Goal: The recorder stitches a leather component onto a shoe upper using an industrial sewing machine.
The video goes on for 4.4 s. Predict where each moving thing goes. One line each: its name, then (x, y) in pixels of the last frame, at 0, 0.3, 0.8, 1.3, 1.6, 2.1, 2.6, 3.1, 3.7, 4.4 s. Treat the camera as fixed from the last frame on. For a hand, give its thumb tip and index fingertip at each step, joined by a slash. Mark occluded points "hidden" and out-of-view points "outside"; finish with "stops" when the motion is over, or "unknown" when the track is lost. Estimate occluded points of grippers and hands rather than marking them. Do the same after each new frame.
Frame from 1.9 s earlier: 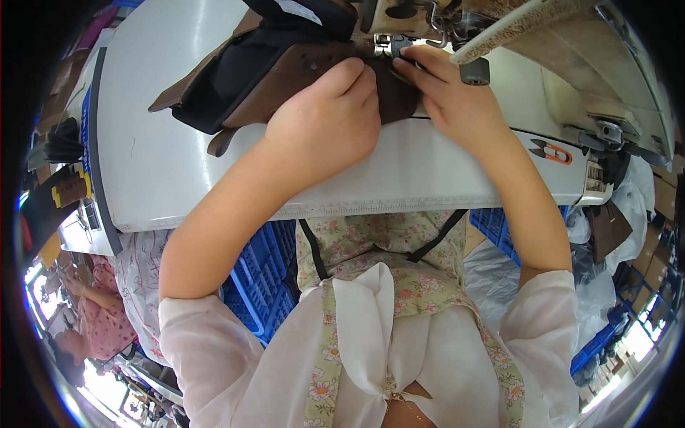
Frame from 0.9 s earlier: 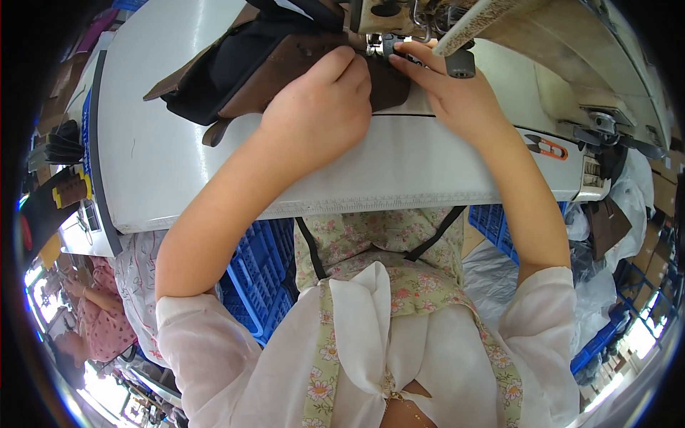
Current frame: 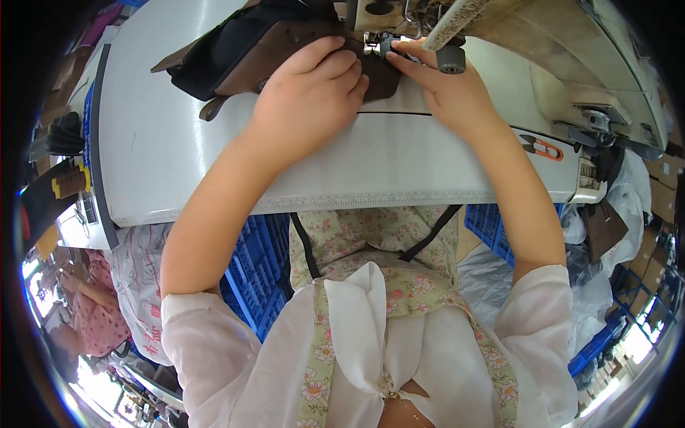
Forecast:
brown leather shoe upper with black toe piece: (273, 51) (272, 43) (276, 40) (271, 40) (263, 39) (261, 36) (350, 54) (346, 54) (342, 52) (306, 7)
left hand: (343, 97)/(356, 79) (336, 92)/(357, 74) (342, 89)/(366, 69) (336, 88)/(364, 68) (331, 85)/(360, 65) (334, 80)/(349, 63) (326, 70)/(345, 58) (322, 54)/(342, 46) (324, 46)/(344, 41) (326, 64)/(348, 45)
right hand: (429, 73)/(390, 57) (423, 77)/(389, 58) (430, 62)/(393, 50) (431, 66)/(390, 57) (429, 71)/(390, 57) (426, 74)/(388, 53) (418, 73)/(384, 50) (415, 68)/(385, 49) (406, 64)/(387, 47) (399, 63)/(386, 48)

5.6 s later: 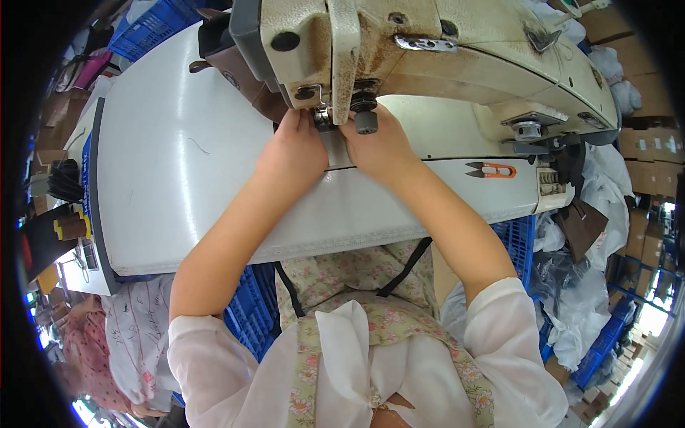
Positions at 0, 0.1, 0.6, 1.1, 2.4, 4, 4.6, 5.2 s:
brown leather shoe upper with black toe piece: (244, 73) (244, 72) (240, 71) (241, 70) (224, 57) (228, 77) (227, 92) (215, 101)
orange thread snips: (492, 170) (492, 170) (492, 170) (492, 170) (492, 170) (480, 169) (322, 150) (265, 158)
gray sewing machine handwheel: (606, 135) (606, 135) (606, 135) (606, 135) (593, 120) (622, 144) stops
left hand: (303, 149)/(300, 134) (304, 149)/(300, 135) (303, 148)/(299, 134) (303, 148)/(298, 133) (282, 126)/(300, 105) (284, 125)/(290, 103) (301, 130)/(294, 98) (296, 119)/(293, 96)
right hand: (347, 131)/(339, 121) (347, 131)/(339, 122) (348, 130)/(339, 120) (349, 128)/(337, 116) (587, 132)/(585, 127) (483, 177)/(481, 169) (300, 161)/(307, 115) (259, 141)/(328, 59)

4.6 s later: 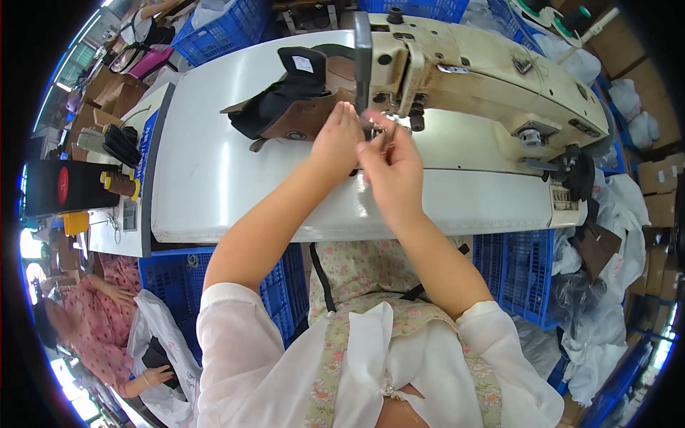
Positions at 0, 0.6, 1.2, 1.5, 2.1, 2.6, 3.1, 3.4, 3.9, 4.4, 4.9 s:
brown leather shoe upper with black toe piece: (300, 102) (280, 110) (274, 113) (271, 119) (267, 121) (185, 137) (194, 191) (208, 194) (214, 202) (220, 209) (215, 225)
orange thread snips: (383, 141) (351, 132) (411, 186) (360, 156) (340, 145) (379, 172) (369, 202) (364, 223) (355, 235) (331, 231) (374, 237)
left hand: (357, 142)/(353, 116) (352, 134)/(352, 114) (318, 145)/(314, 123) (303, 162)/(306, 135) (304, 163)/(306, 135) (170, 209)/(151, 179) (153, 275)/(135, 245) (157, 279)/(138, 240) (159, 291)/(141, 250) (166, 284)/(145, 238) (167, 274)/(154, 235)
right hand: (365, 151)/(372, 119) (341, 126)/(395, 79) (392, 183)/(393, 157) (364, 166)/(362, 146) (351, 153)/(344, 137) (372, 184)/(377, 149) (361, 215)/(363, 171) (361, 236)/(358, 200) (360, 239)/(348, 213) (358, 238)/(338, 220) (365, 252)/(366, 209)

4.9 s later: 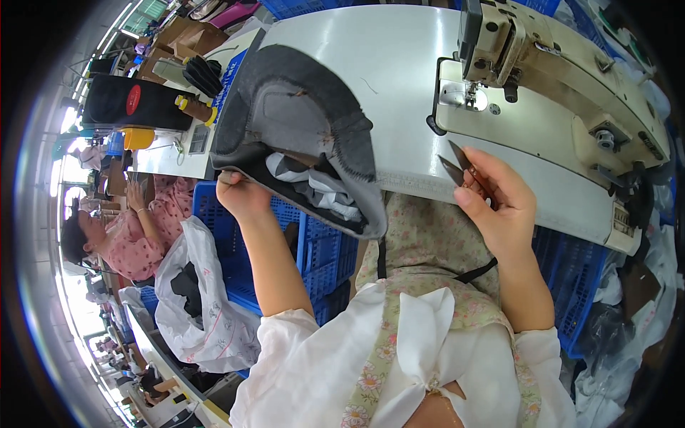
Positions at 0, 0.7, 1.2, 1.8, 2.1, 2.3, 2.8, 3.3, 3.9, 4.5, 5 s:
brown leather shoe upper with black toe piece: (302, 144) (194, 202) (242, 236) stops
orange thread snips: (469, 177) (435, 195) (514, 180) (599, 197) stops
brown leather shoe upper: (636, 287) (636, 287) (636, 287) (636, 287) (633, 278) (643, 287) (557, 235) (435, 218) (457, 252) (456, 260) (466, 279)
left hand: (232, 187)/(231, 147) (177, 249)/(173, 241) (256, 211)/(259, 199) (493, 204)/(515, 183) (495, 207)/(514, 181) (497, 208)/(517, 182) (521, 189)/(529, 170) (382, 208)/(399, 177) (422, 272)/(427, 197) (401, 266)/(426, 238) (414, 292)/(438, 256)
right hand: (453, 196)/(463, 153) (430, 211)/(431, 173) (503, 194)/(505, 172) (621, 233)/(628, 228) (635, 293)/(638, 301) (646, 301)/(648, 305) (576, 309)/(586, 303) (472, 283)/(469, 253) (433, 265)/(420, 228) unknown

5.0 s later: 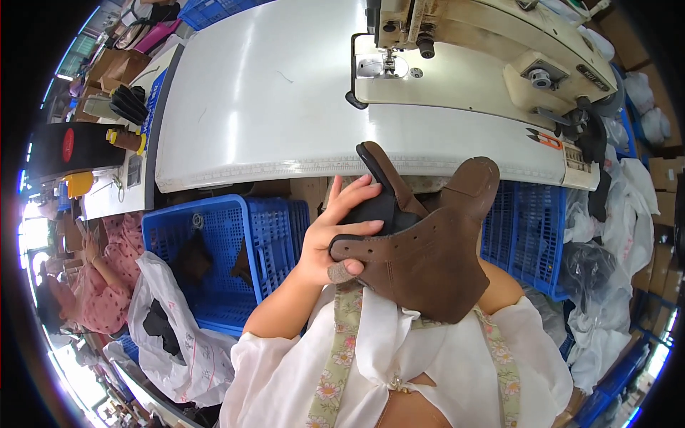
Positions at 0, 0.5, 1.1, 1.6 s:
brown leather shoe upper: (420, 248) (407, 234) (379, 218) (366, 201)
left hand: (362, 274)/(379, 230) (351, 256)/(363, 227) (330, 226)/(333, 186) (317, 210)/(314, 165)
right hand: (404, 285)/(387, 258) (409, 277)/(389, 258) (403, 246)/(386, 230) (596, 133)/(605, 138)

